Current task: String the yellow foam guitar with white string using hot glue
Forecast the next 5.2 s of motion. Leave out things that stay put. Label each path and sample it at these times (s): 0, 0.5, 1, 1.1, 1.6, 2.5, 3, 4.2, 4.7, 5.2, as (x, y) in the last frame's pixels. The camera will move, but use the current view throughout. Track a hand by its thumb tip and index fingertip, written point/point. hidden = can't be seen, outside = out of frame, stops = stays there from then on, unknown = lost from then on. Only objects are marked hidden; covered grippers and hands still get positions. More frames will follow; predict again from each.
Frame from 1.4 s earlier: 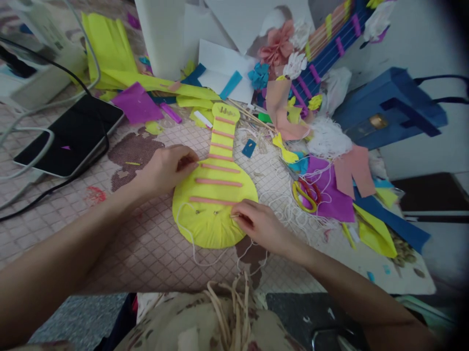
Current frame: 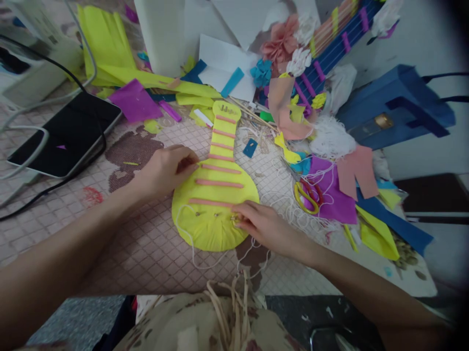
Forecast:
small wooden peg: hidden hidden hidden hidden hidden (264, 173) (267, 195) (247, 217) (253, 218) (249, 220)
left hand: (195, 167)/(197, 167) (195, 167)/(196, 166) (194, 173)/(190, 168) (193, 175)/(186, 172) (197, 171)/(191, 167) (196, 164)/(193, 163) (195, 168)/(193, 165) stops
right hand: (240, 222)/(231, 217) (240, 223)/(236, 229) (243, 221)/(238, 226) (244, 221)/(239, 225) (239, 220)/(236, 225) (262, 174)/(259, 176) (263, 194)/(262, 193) (245, 218)/(242, 222) (250, 219)/(243, 212) (245, 220)/(240, 217)

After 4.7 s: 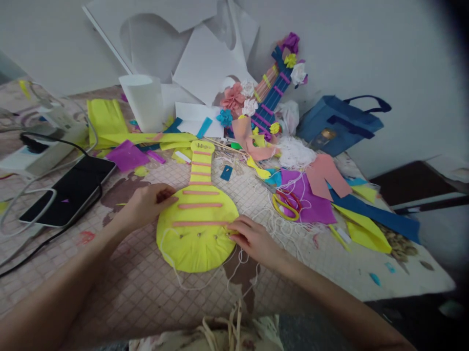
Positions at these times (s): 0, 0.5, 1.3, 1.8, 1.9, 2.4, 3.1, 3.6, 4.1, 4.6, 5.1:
small wooden peg: (226, 231) (224, 234) hidden hidden hidden hidden hidden (229, 240) stops
left hand: (176, 198)/(176, 198) (178, 199)/(175, 199) (218, 235)/(214, 240) (214, 233)/(215, 235) (214, 233)/(213, 237) (216, 234)/(214, 238) (208, 230)/(213, 226) (178, 192)/(176, 191) (178, 195)/(178, 195) stops
right hand: (232, 235)/(224, 230) (228, 237)/(223, 235) (229, 236)/(228, 240) (228, 236)/(228, 242) (228, 235)/(229, 241) (229, 235)/(229, 239) (232, 234)/(234, 230) (238, 216)/(232, 208) (241, 217)/(236, 206) (241, 216)/(235, 207) (244, 207)/(241, 206)

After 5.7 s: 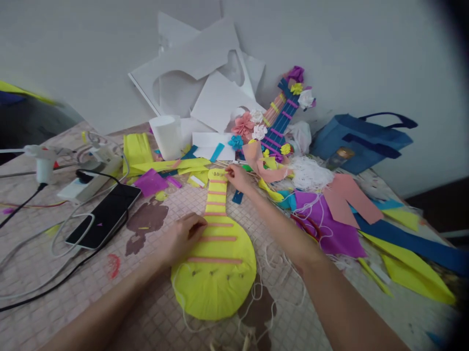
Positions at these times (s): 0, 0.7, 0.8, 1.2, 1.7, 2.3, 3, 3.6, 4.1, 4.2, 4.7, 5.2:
pink crepe paper strip: (260, 167) (260, 159) (258, 155) (266, 155) (263, 173) (263, 173) (274, 155) (289, 158) stops
yellow-handled scissors: (303, 224) (303, 224) (303, 224) (303, 224) (300, 226) (310, 217) stops
white marker pen: hidden hidden hidden hidden hidden hidden hidden hidden hidden hidden (248, 160) (253, 178)
left hand: (203, 227)/(206, 228) (206, 224)/(207, 226) (207, 223)/(207, 225) (208, 223)/(208, 225) (208, 224)/(207, 225) (207, 224)/(206, 225) (206, 224)/(206, 227) (206, 224)/(206, 227) (203, 224)/(207, 228) (203, 224)/(207, 228) (198, 218)/(201, 219) (199, 217)/(200, 216)
right hand: (228, 175)/(226, 173) (248, 173)/(244, 174) (257, 171)/(253, 174) (277, 165)/(272, 160) (302, 232)/(301, 223) (313, 220)/(314, 218) (287, 152)/(285, 154) (254, 158)/(253, 160) (236, 163)/(237, 157) (237, 161)/(238, 157) (247, 153)/(248, 154) (249, 175)/(250, 176)

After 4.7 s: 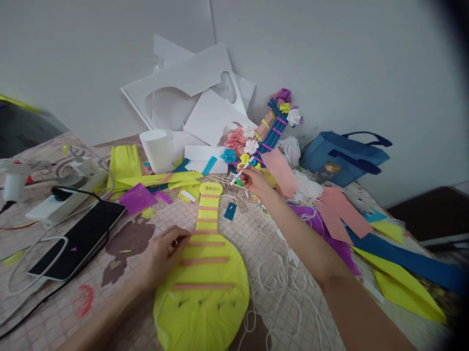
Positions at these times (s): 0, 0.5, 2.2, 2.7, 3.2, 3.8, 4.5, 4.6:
white marker pen: (240, 175) (245, 194) (238, 218) (252, 214) (221, 193) (220, 192) (225, 191) (224, 191)
right hand: (239, 168)/(240, 168) (241, 191)/(242, 192) (237, 214)/(236, 202) (244, 212)/(243, 209) (218, 192)/(216, 189) (218, 191)/(215, 191) (223, 190)/(216, 191) (222, 190)/(217, 192)

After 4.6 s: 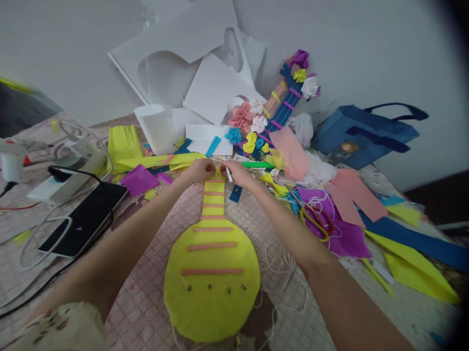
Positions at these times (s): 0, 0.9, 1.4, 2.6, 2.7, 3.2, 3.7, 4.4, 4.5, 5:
white marker pen: (229, 174) (227, 171) (227, 175) (259, 208) (265, 212) (259, 284) (259, 286) (257, 291) (249, 292) (263, 273)
left hand: (211, 173)/(214, 173) (228, 190)/(230, 192) (229, 207)/(238, 206) (216, 210)/(220, 204) (214, 223)/(217, 219) (197, 290)/(196, 297) (194, 287)/(194, 298) (194, 288)/(197, 291) stops
right hand: (227, 172)/(221, 174) (224, 174)/(223, 175) (223, 173)/(222, 175) (251, 205)/(244, 204) (254, 207)/(250, 208) (247, 299)/(241, 289) (245, 292)/(244, 290) (243, 291)/(237, 293) (238, 294)/(232, 295) (248, 272)/(245, 273)

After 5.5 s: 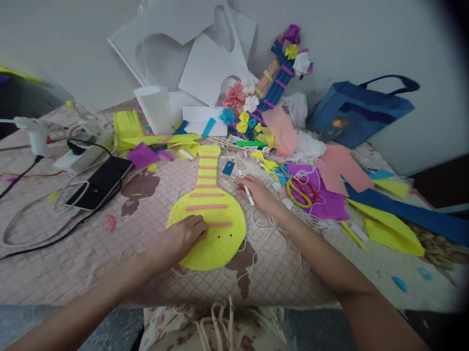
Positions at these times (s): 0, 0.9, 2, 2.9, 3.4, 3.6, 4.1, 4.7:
white marker pen: (247, 191) (269, 190) (267, 185) (275, 184) (278, 187) (274, 191) stops
left hand: (205, 232)/(207, 238) (233, 182)/(234, 184) (245, 197)/(237, 206) (234, 186)/(235, 189) (238, 190)/(238, 192) (238, 191)/(237, 193) stops
right hand: (240, 190)/(237, 189) (260, 186)/(253, 181) (265, 176)/(262, 188) (267, 178)/(264, 186) (263, 183)/(258, 185) (259, 189)/(256, 189) stops

